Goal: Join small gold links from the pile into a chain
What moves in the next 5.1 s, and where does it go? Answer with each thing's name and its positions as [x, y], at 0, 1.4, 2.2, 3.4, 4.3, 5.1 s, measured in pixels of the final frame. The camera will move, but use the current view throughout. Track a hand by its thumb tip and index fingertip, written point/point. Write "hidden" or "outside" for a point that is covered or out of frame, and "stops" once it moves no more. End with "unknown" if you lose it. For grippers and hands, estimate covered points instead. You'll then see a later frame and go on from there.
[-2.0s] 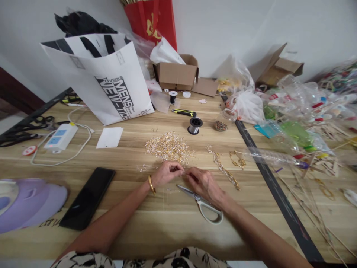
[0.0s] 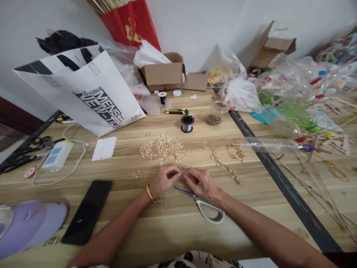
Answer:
right hand: [186, 177]/[188, 182] [185, 176]/[185, 179] [185, 177]/[184, 177] [181, 178]/[182, 171] [178, 177]/[180, 174] [179, 174]/[181, 172]

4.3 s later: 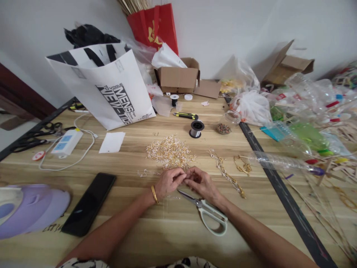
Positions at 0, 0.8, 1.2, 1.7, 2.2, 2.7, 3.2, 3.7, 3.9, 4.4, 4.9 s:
short gold link chain piece: [185, 177] [185, 177] [185, 178] [186, 176] [183, 176] [179, 178] [176, 180] stops
left hand: [187, 176]/[184, 182] [186, 176]/[185, 180] [185, 176]/[185, 180] [186, 176]/[185, 180] [181, 180]/[182, 179] [174, 178]/[174, 181] [168, 177]/[167, 181] [165, 176]/[165, 179] stops
right hand: [184, 181]/[186, 179] [186, 179]/[187, 177] [186, 180]/[186, 180] [187, 179]/[187, 180] [191, 175]/[191, 177] [189, 179]/[188, 182] stops

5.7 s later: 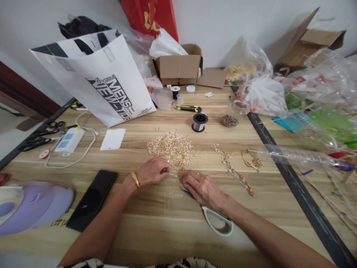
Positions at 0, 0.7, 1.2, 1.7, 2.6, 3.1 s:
short gold link chain piece: [175, 176] [176, 178] [176, 178] [175, 177] [190, 168] [189, 169]
left hand: [167, 170]/[166, 174] [165, 175]/[166, 177] [160, 174]/[162, 176] [159, 174]/[159, 177] [188, 167]/[188, 168] [187, 171]/[187, 173]
right hand: [186, 185]/[184, 187] [188, 183]/[187, 185] [189, 180]/[187, 183] [192, 177]/[190, 180] [193, 173]/[192, 175] [193, 171]/[193, 174]

